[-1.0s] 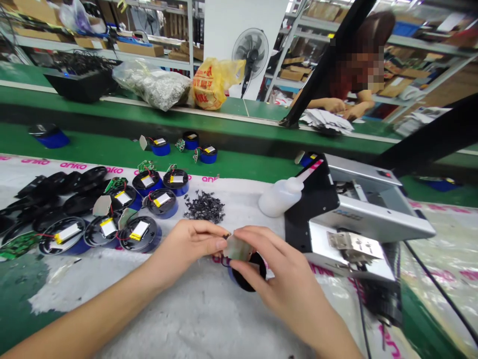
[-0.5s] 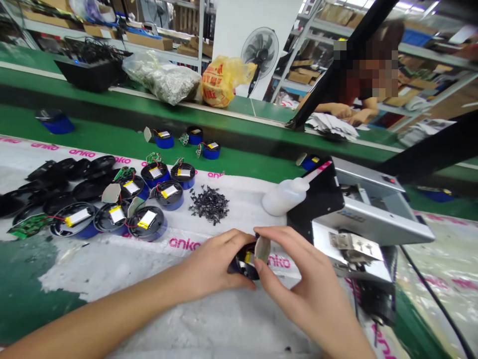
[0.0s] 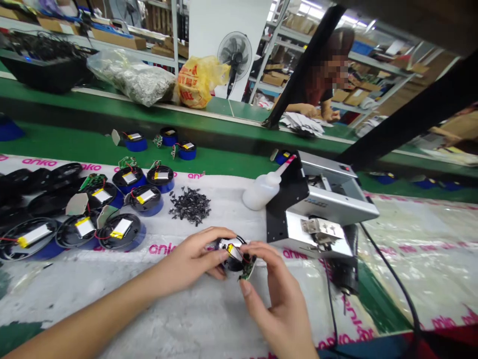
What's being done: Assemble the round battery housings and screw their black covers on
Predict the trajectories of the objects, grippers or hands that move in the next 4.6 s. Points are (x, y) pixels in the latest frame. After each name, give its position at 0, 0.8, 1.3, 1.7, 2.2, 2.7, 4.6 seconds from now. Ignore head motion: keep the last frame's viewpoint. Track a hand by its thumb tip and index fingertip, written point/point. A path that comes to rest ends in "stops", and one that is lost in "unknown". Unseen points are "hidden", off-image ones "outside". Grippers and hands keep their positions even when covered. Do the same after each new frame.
round blue battery housing: (232, 255) (228, 252) (226, 248) (225, 247) (225, 247) (233, 251) (242, 257)
grey-backed circuit board: (247, 266) (242, 269) (244, 255) (229, 248) (229, 246) (233, 248) (240, 254)
left hand: (231, 252)/(237, 237) (240, 241)/(236, 234) (241, 246)/(240, 238) (232, 266)/(235, 231) (236, 244)/(237, 230) (237, 249)/(238, 232) (255, 257)/(238, 239)
right hand: (247, 276)/(248, 254) (242, 276)/(240, 253) (244, 265)/(237, 238) (238, 258)/(225, 247) (242, 254)/(230, 239) (240, 255)/(232, 247) (405, 311)/(408, 302)

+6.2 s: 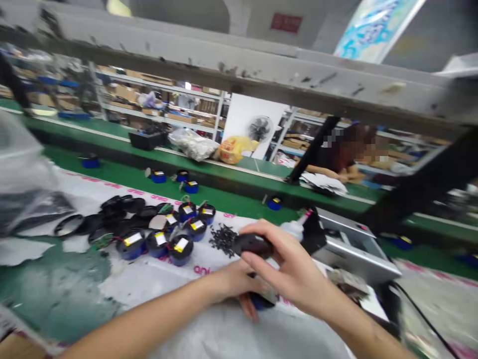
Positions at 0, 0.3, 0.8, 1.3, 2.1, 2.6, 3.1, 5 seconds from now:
round blue battery housing: (261, 296) (264, 288) (259, 287) (260, 293) (254, 289) (252, 288) (263, 295) (275, 301)
round black cover: (252, 245) (307, 303) (289, 294) (290, 303) (261, 293) (263, 296) (265, 297) (278, 303)
black electric screwdriver: (388, 314) (388, 314) (388, 314) (388, 314) hidden hidden (389, 335) hidden
left hand: (272, 288)/(272, 273) (277, 286)/(271, 276) (272, 284)/(262, 274) (271, 288)/(259, 283) (253, 284)/(259, 280) (260, 305)/(262, 283) (274, 293)/(268, 286) (283, 299)/(280, 288)
right hand: (250, 249)/(242, 236) (319, 310)/(299, 303) (285, 310)/(284, 273) (287, 316)/(286, 283) (273, 316)/(250, 270) (268, 308)/(251, 270) (383, 311)/(388, 307) unknown

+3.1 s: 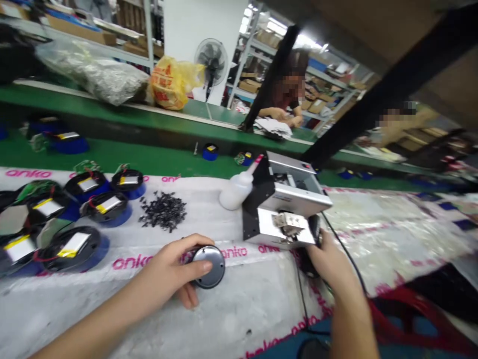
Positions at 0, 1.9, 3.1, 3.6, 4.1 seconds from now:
round blue battery housing: (205, 266) (220, 267) (219, 272) (221, 272) (216, 275)
round black cover: (208, 267) (223, 267) (226, 272) (227, 272) (225, 277)
black electric screwdriver: (311, 251) hidden (366, 214) (327, 210) (363, 194)
left hand: (216, 263)/(213, 251) (227, 264)/(227, 248) (233, 302)/(234, 254) (234, 301)/(237, 256) (228, 296)/(237, 261)

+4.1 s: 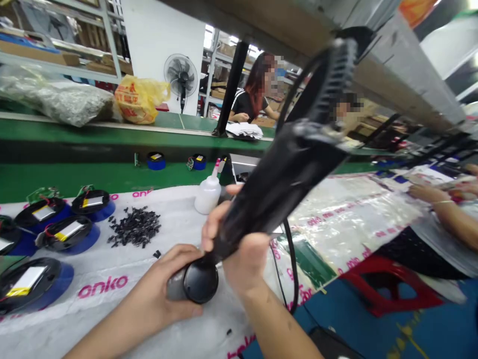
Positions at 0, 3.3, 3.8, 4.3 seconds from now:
round blue battery housing: (193, 281) outside stops
round blue battery housing: hidden outside (178, 284) (177, 285)
black electric screwdriver: (276, 184) hidden hidden (283, 250)
left hand: (204, 300)/(212, 263) outside (177, 271)/(180, 247) (152, 244)/(161, 244)

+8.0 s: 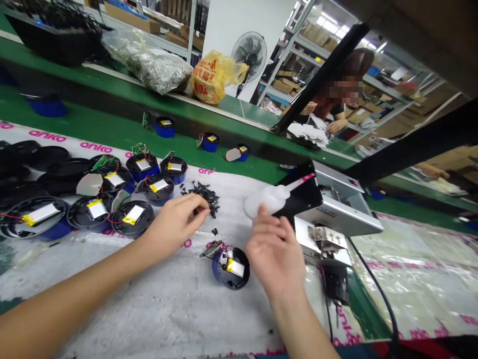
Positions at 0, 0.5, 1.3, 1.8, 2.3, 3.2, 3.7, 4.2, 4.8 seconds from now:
round blue battery housing: (232, 267) (232, 267) (232, 267) (232, 267) (232, 267) (228, 248) (228, 248) (228, 250) (218, 242)
grey-backed circuit board: (212, 249) (232, 243) (229, 235) (221, 241) (218, 238) (241, 229) (245, 262) (242, 268) (229, 252)
left hand: (207, 209)/(210, 212) (212, 209)/(213, 212) (224, 215)/(220, 216) (225, 214)/(217, 229) (225, 210)/(211, 231) (232, 270)/(239, 214) (231, 270)/(238, 233) (233, 251)/(234, 233) (234, 247)/(234, 236)
right hand: (281, 209)/(257, 215) (233, 243)/(232, 247) (233, 235)/(229, 221) (230, 239)/(222, 221) (228, 239)/(219, 221) (245, 236)/(240, 207) (243, 273)/(242, 248) (244, 266)/(243, 247) (232, 261)/(224, 244)

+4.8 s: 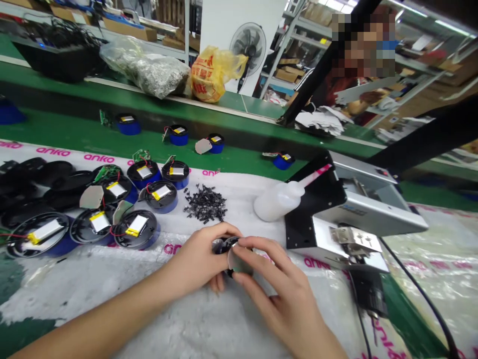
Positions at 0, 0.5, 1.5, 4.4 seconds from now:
round blue battery housing: (226, 251) (229, 258) (238, 260) hidden
left hand: (244, 256)/(244, 244) (238, 291)/(240, 246) (241, 278)/(246, 246) unknown
right hand: (243, 273)/(233, 255) (244, 278)/(228, 265) (251, 272)/(231, 262) (217, 290)/(214, 300)

